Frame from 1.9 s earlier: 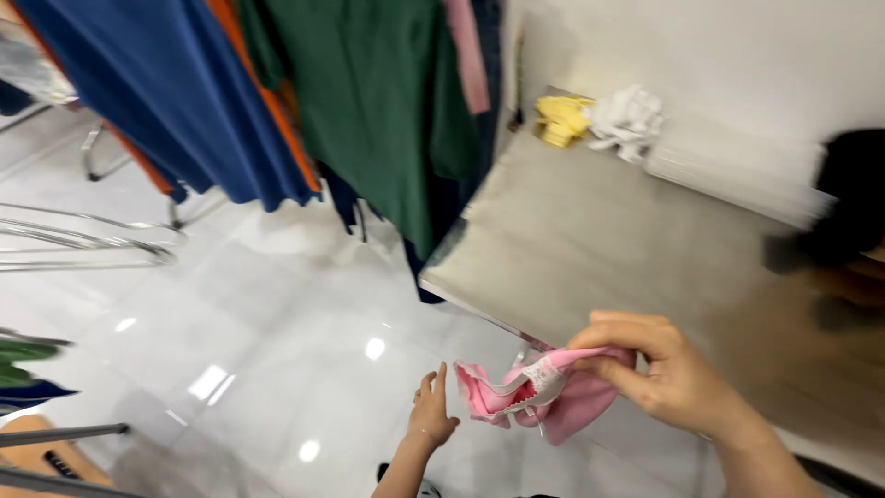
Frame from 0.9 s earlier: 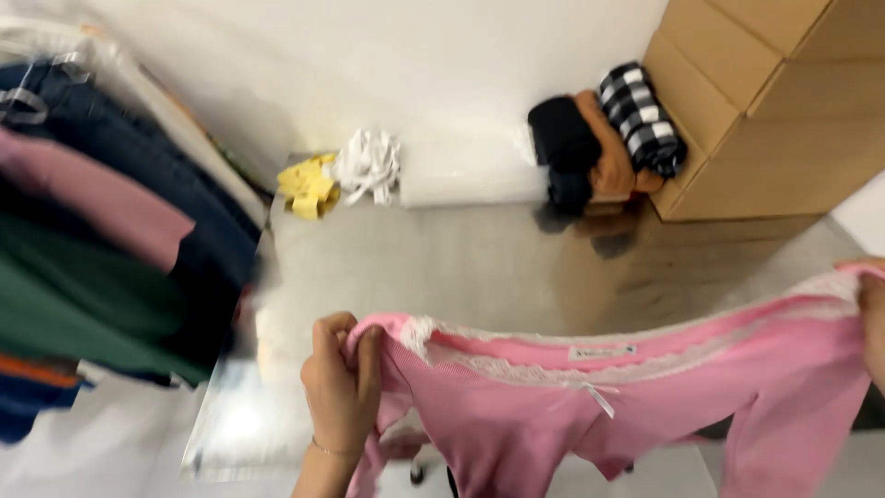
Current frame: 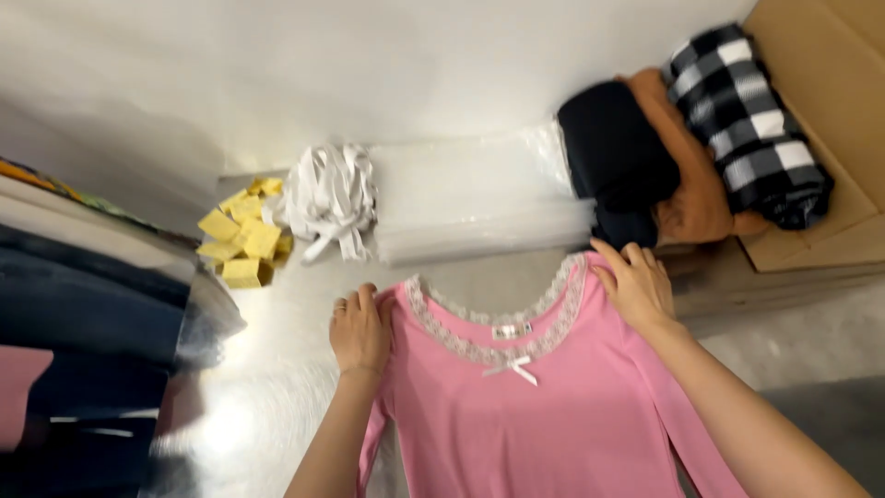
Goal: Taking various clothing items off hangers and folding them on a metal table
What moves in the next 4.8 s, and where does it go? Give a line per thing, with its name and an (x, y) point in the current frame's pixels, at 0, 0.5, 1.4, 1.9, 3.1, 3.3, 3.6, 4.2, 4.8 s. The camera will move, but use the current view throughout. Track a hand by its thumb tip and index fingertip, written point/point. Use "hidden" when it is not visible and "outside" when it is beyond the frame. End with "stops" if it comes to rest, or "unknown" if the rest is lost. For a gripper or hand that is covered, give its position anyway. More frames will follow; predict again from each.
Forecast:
pink long-sleeve top with lace neckline: (523, 422) (528, 479) outside outside (536, 483) (530, 482) (518, 473) (527, 473) (539, 476)
left hand: (392, 301)/(371, 294) outside outside outside (402, 387)/(407, 374) (414, 390)/(409, 384) (405, 392)/(402, 387) (436, 433)/(428, 425) outside
right hand: (595, 267)/(593, 245) outside outside outside outside outside outside outside outside

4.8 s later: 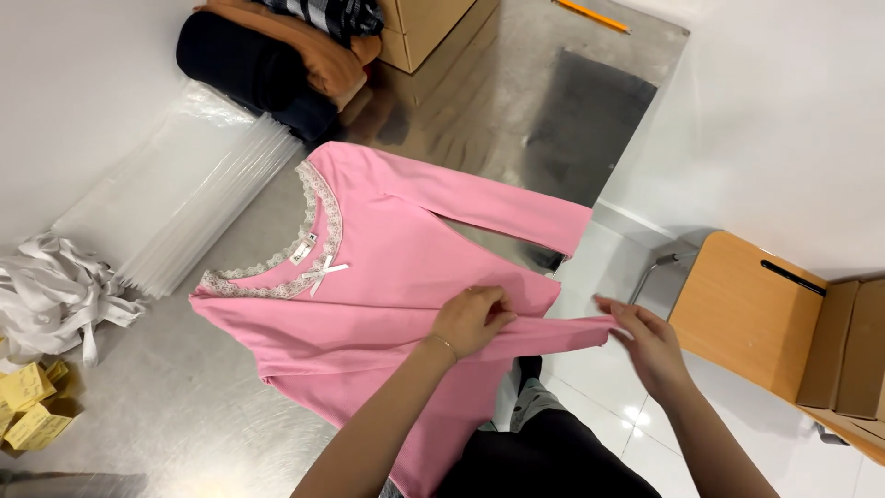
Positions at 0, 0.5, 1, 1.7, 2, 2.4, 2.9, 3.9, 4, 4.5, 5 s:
left hand: (511, 318)/(504, 312) (392, 380)/(389, 370) (388, 367)/(389, 362) (452, 353)/(456, 353) (452, 368)/(450, 369) (338, 343)/(335, 325) (288, 388)/(271, 354) (260, 294)/(261, 292) (250, 292)/(257, 288) (261, 301)/(261, 271) (500, 361)/(504, 322)
right hand: (611, 302)/(603, 313) (577, 338)/(582, 333) (568, 337)/(576, 340) (576, 343)/(585, 346) (616, 350)/(613, 349) (596, 341)/(592, 348) (604, 316)/(601, 308) (623, 318)/(615, 314) (626, 320)/(620, 319) (584, 311)/(590, 290) (561, 301)/(529, 327)

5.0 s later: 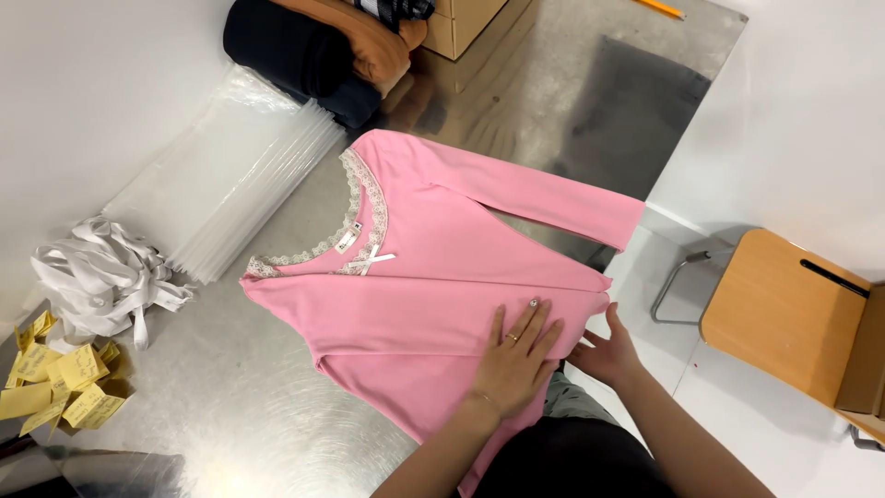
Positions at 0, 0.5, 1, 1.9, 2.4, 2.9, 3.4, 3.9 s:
left hand: (557, 360)/(562, 319) (558, 324)/(558, 310) (504, 306)/(480, 293) (498, 301)/(482, 305) (497, 310)/(473, 294) (466, 315)/(444, 309) (545, 312)/(500, 284) (549, 255)/(553, 251)
right hand: (611, 299)/(574, 324) (663, 323)/(654, 314) (505, 344)/(505, 321) (563, 294)/(564, 290) (563, 293)/(569, 290) (562, 289)/(574, 292) (629, 214)/(647, 187) (623, 191)/(641, 194)

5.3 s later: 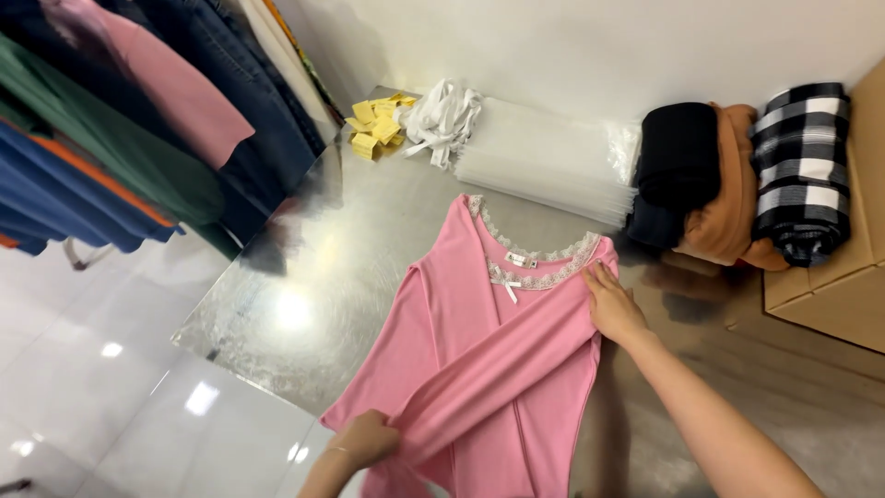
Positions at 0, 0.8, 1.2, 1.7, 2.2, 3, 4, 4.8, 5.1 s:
pink long-sleeve top with lace neckline: (491, 360) (491, 372) (494, 372) (491, 374) (495, 365) (492, 383) (490, 361) (506, 330) (504, 330)
left hand: (385, 440)/(389, 439) (324, 478)/outside (308, 481)/outside (296, 494)/outside (305, 484)/(332, 493) (443, 443)/(436, 398) (426, 278)/(420, 262) (446, 228)/(454, 225) (448, 227)/(457, 227)
right hand: (592, 291)/(583, 266) (597, 362)/(578, 319) (614, 347)/(585, 303) (557, 298)/(573, 263) (454, 406)/(438, 365) (445, 394)/(450, 371) (587, 314)/(627, 303) (634, 292)/(627, 289) (611, 295)/(614, 269)

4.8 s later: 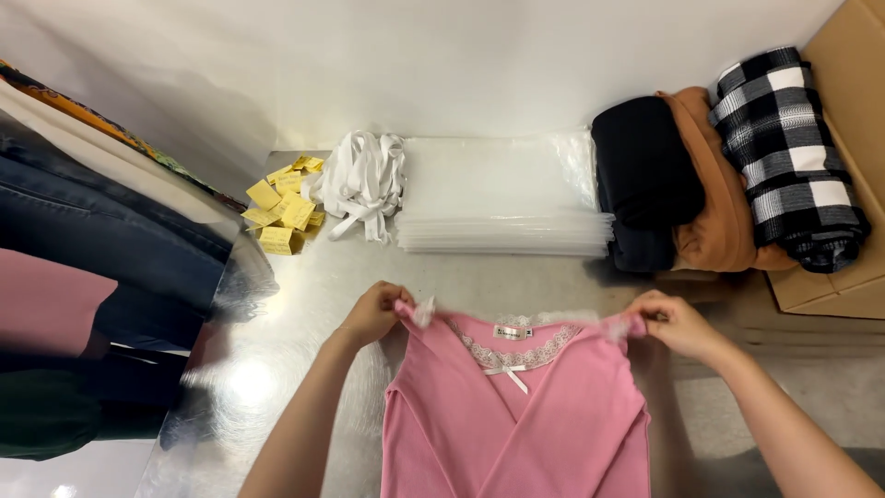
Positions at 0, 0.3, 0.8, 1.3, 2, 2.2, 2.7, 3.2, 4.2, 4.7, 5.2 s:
pink long-sleeve top with lace neckline: (514, 422) (513, 427) (515, 448) (516, 465) outside outside outside outside outside outside outside
left hand: (405, 315)/(413, 307) (408, 322)/(418, 314) (409, 390)/(406, 367) (406, 370)/(414, 354) (401, 442)/(419, 435) (423, 472)/(420, 456) outside outside/(411, 488) outside outside outside
right hand: (635, 325)/(628, 325) (612, 337)/(605, 302) (619, 398)/(627, 396) (626, 390)/(622, 381) (632, 494)/(633, 472) (626, 490)/(636, 491) outside outside outside outside outside

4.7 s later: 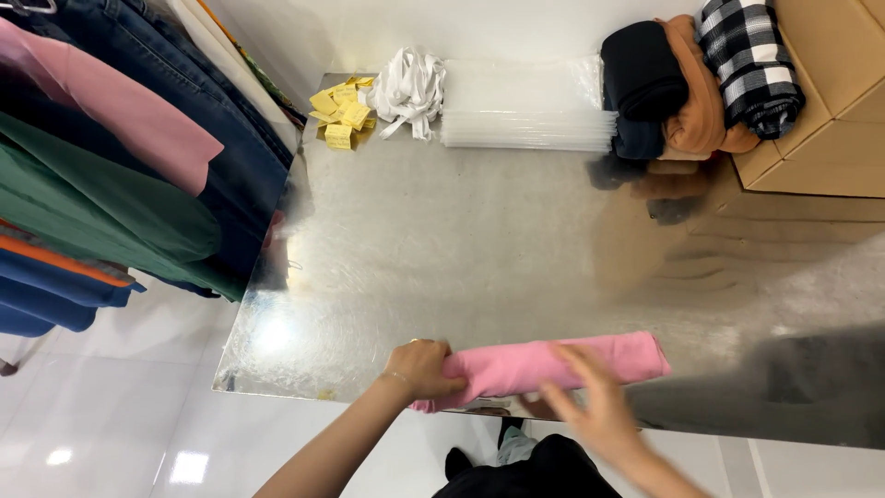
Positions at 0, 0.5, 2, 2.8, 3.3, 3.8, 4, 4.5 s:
pink long-sleeve top with lace neckline: (536, 368) (609, 354) (740, 7) outside outside hidden hidden hidden
left hand: (465, 382)/(440, 366) (612, 309)/(612, 355) (722, 5)/(692, 34) (744, 34)/(735, 9) (611, 141)/(606, 120) (304, 410)/(302, 381) outside/(175, 484) outside
right hand: (543, 383)/(548, 349) (595, 368)/(573, 367) (774, 81)/(778, 64) (727, 74)/(732, 53) (689, 81)/(667, 81) (366, 299)/(347, 299) (200, 390)/(188, 391) outside

